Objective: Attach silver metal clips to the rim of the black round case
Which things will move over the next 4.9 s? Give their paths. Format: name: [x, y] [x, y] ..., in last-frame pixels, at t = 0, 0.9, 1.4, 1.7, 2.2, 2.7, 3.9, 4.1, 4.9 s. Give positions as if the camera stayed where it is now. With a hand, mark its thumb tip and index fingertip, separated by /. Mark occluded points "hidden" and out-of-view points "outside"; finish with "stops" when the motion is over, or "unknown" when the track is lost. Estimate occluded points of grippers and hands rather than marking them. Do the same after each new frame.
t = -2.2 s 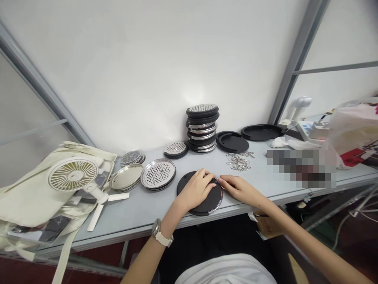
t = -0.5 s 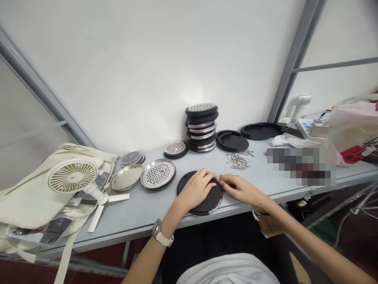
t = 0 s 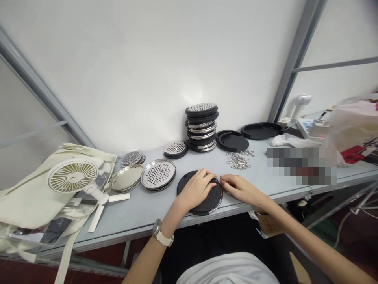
right hand: [222, 182]/[229, 191] [221, 183]/[230, 192] [221, 183]/[230, 191] [221, 182]/[230, 191] [220, 180]/[227, 190] [220, 180]/[224, 189] [220, 179]/[225, 190] [220, 178]/[226, 189] [220, 180]/[221, 189]

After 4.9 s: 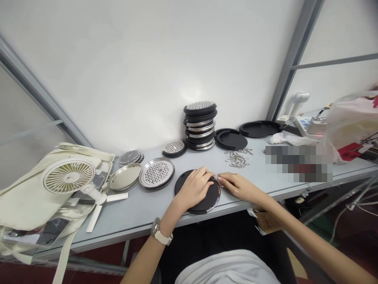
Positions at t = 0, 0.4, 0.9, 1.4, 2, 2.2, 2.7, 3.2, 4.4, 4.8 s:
right hand: [218, 178]/[220, 188] [217, 179]/[220, 188] [215, 178]/[219, 189] [217, 179]/[222, 190] [217, 179]/[222, 191] [216, 180]/[221, 191] [217, 179]/[222, 190] [217, 179]/[224, 189] [218, 181]/[228, 190] [218, 182]/[228, 190]

